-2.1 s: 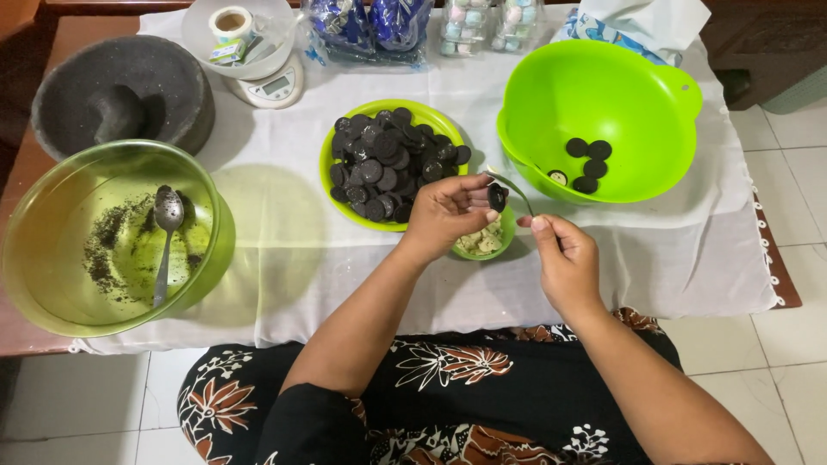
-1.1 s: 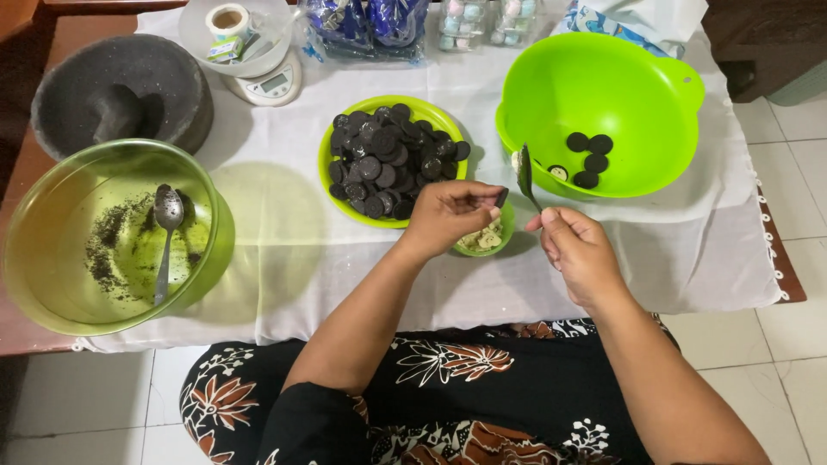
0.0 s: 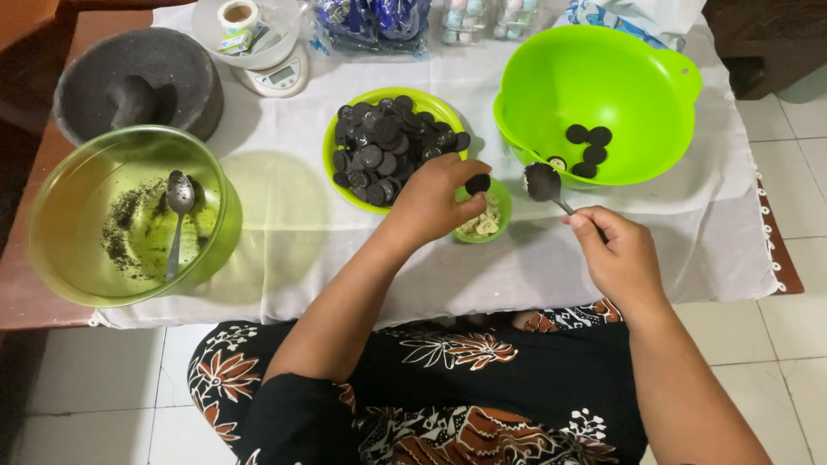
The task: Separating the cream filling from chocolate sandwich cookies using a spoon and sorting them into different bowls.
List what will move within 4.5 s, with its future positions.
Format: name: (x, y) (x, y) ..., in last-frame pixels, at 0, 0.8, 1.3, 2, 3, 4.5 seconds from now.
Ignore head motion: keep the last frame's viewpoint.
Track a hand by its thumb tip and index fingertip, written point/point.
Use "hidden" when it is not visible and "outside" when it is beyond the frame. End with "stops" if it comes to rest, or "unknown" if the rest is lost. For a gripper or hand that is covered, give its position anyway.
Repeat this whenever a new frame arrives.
dark metal spoon: (562, 204) (531, 213) (528, 211) (537, 194) (529, 196) (532, 208)
chocolate cookie half with cream: (478, 183) (476, 198) (473, 180) (500, 187) (503, 171) (471, 180)
left hand: (480, 200)/(488, 169) (474, 215)/(473, 194) (466, 185)/(468, 176) (503, 205)/(490, 181) (514, 183)/(494, 168) (482, 190)/(463, 163)
right hand: (574, 221)/(565, 223) (548, 231)/(541, 232) (546, 229)/(532, 232) (551, 217)/(530, 215) (540, 227)/(521, 225) (547, 228)/(533, 223)

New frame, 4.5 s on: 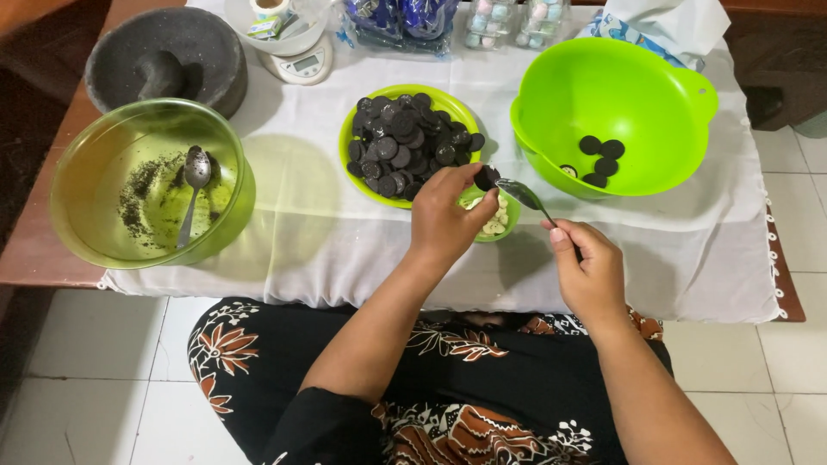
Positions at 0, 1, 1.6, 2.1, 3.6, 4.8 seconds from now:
dark metal spoon: (543, 211) (535, 203) (542, 208) (528, 228) (541, 218) (532, 220)
chocolate cookie half with cream: (486, 178) (506, 186) (505, 198) (499, 189) (487, 200) (443, 174)
left hand: (496, 189)/(479, 161) (509, 204)/(496, 175) (504, 218)/(500, 191) (500, 206)/(494, 183) (485, 218)/(482, 190) (446, 191)/(437, 166)
right hand: (557, 232)/(543, 226) (545, 228)/(527, 224) (554, 224)/(537, 224) (544, 244)/(532, 245) (551, 233)/(544, 234) (558, 233)/(604, 169)

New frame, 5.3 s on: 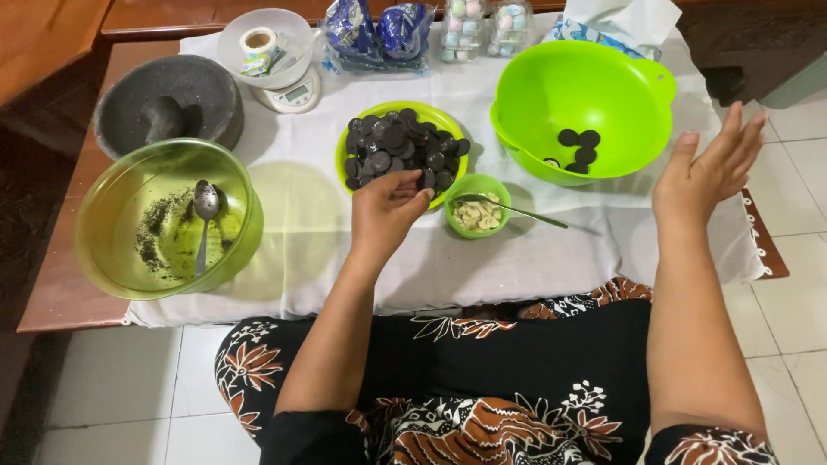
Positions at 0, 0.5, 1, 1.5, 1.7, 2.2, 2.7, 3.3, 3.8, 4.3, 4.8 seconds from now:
chocolate cookie half with cream: (426, 181) (440, 177) (382, 113) hidden hidden hidden hidden hidden hidden hidden hidden
plain chocolate cookie half: (576, 168) (576, 168) (576, 168) (576, 168) (576, 168) (576, 168) hidden hidden hidden (574, 122) (373, 153)
left hand: (427, 195)/(418, 177) (440, 194)/(431, 174) (381, 127)/(375, 108) (407, 157)/(407, 160) (432, 152)/(430, 143) (563, 176)/(561, 158) (535, 192)/(535, 166) (528, 189)/(534, 175) (538, 190)/(537, 174) (565, 144)/(581, 106) (367, 162)/(372, 135)
right hand: (692, 134)/(736, 105) (615, 176)/(652, 161) (605, 180)/(643, 168) (607, 179)/(644, 169) (604, 176)/(641, 169) (611, 187)/(642, 177) (614, 189)/(642, 178) (617, 188)/(643, 178) (615, 189)/(642, 178) (618, 184)/(650, 175) (602, 225)/(613, 190)

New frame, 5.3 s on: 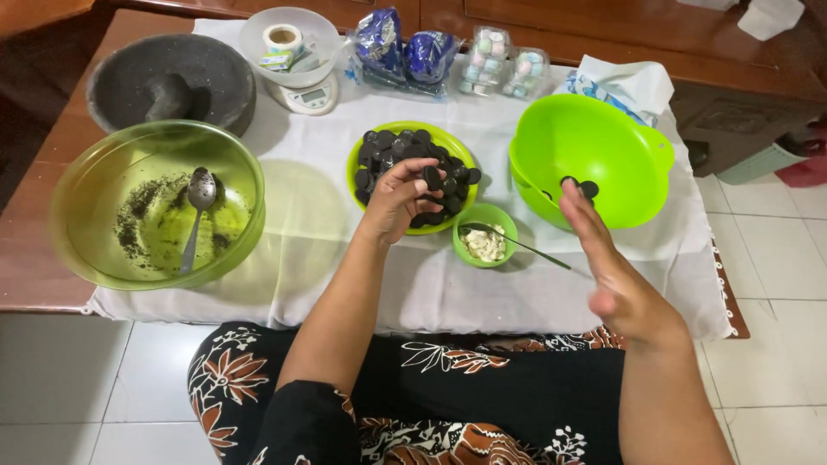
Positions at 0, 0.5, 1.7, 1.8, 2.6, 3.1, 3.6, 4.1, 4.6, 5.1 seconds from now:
dark metal spoon: (518, 243) (507, 231) (520, 193) (533, 184) (565, 181) (524, 194) (507, 200) (497, 206) (501, 206) (504, 209)
plain chocolate cookie half: (432, 177) (452, 188) (493, 200) (490, 204) hidden hidden hidden hidden hidden hidden
chocolate cookie half with cream: hidden hidden (498, 201) (503, 197) (525, 196) (498, 210) (465, 173) (464, 175) (468, 180) (472, 182)
left hand: (424, 184)/(431, 162) (446, 197)/(449, 174) (488, 215)/(485, 195) (488, 215)/(487, 194) (434, 160)/(425, 140) (495, 231)/(495, 194) (475, 193)/(460, 159) (472, 194)/(459, 164) (473, 199)/(461, 168) (480, 202)/(471, 173)
right hand: (604, 300)/(555, 205) (529, 248)/(525, 237) (505, 211)/(504, 201) (517, 204)/(513, 197) (542, 199)/(540, 197) (510, 212)/(512, 217) (521, 219)/(504, 222) (512, 223)/(497, 227) stops

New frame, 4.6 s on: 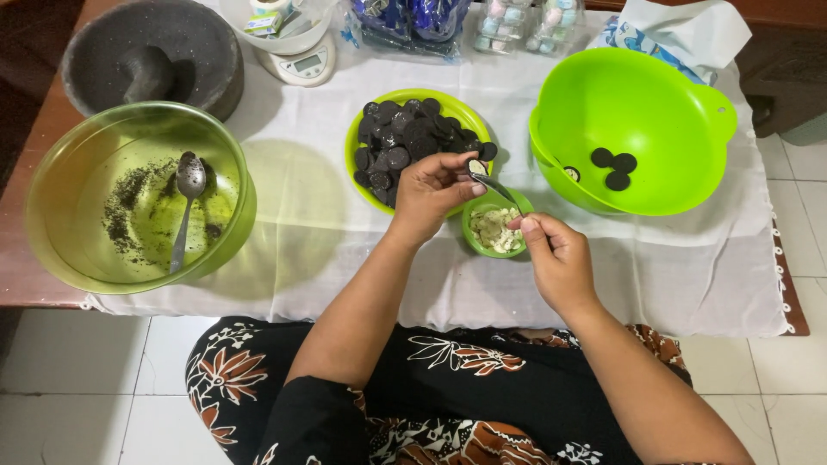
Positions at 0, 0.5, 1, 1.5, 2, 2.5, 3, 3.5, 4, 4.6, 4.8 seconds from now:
dark metal spoon: (513, 201) (516, 204) (522, 202) (526, 230) (601, 213) (627, 208) (724, 202) (721, 212) (708, 209) (671, 204) (669, 203)
chocolate cookie half with cream: (477, 169) (482, 172) (505, 197) (493, 183) (502, 223) (480, 130) hidden hidden hidden hidden hidden
plain chocolate cookie half: hidden hidden (557, 164) (557, 164) (557, 164) (557, 164) (557, 164) (603, 153) (677, 134) (551, 147) (530, 151)
left hand: (482, 191)/(469, 155) (490, 196)/(480, 161) (505, 221)/(502, 187) (496, 206)/(489, 176) (506, 233)/(519, 217) (481, 147)/(484, 117) (526, 81)/(522, 70) (580, 164)/(581, 152) (651, 135)/(657, 118) (527, 157)/(551, 110) (508, 159)/(529, 113)
right hand: (528, 221)/(510, 225) (530, 222)/(510, 226) (541, 214)/(526, 229) (543, 243)/(535, 253) (615, 225)/(596, 231) (635, 232)/(613, 225) (707, 231)/(701, 214) (708, 233)/(697, 218) (709, 228)/(684, 214) (673, 226)/(652, 215) (668, 228)/(648, 216)

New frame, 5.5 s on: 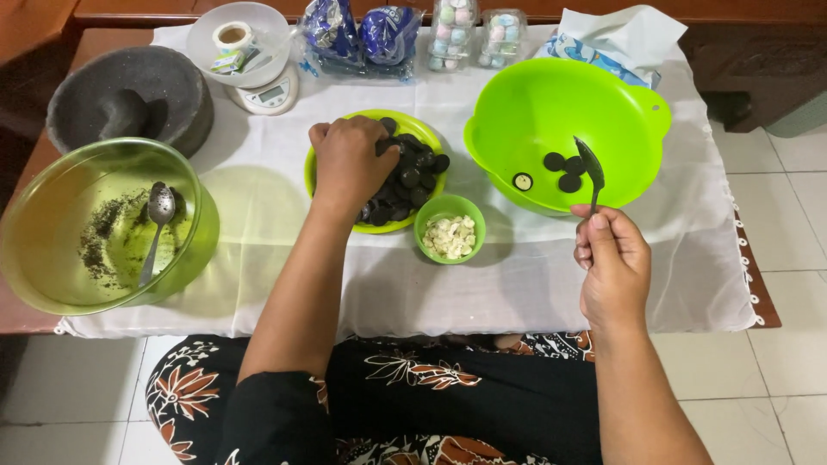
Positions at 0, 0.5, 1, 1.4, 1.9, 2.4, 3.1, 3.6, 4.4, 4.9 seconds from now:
dark metal spoon: (596, 194) (611, 196) (613, 195) (613, 195) (491, 215) (481, 214) (464, 219) (463, 221) (474, 220) (485, 227)
chocolate cookie half with cream: (522, 181) hidden hidden hidden (437, 200) (428, 192) (427, 188) (429, 188) (441, 200) (461, 223)
left hand: (398, 150)/(385, 138) (527, 178)/(535, 177) (536, 175)/(537, 182) (564, 179)/(568, 162) (432, 212)/(435, 165) (431, 208)/(419, 165) (433, 204)/(418, 176) (430, 206)/(417, 177) (443, 218)/(432, 185) (454, 242)/(455, 215)
right hand: (596, 215)/(579, 206) (611, 217)/(593, 209) (612, 215)/(594, 208) (613, 215)/(595, 207) (512, 236)/(498, 236) (501, 233)/(484, 233) (480, 239)/(466, 236) (476, 244)/(465, 239) (488, 239)/(474, 237) (501, 238)/(488, 244)

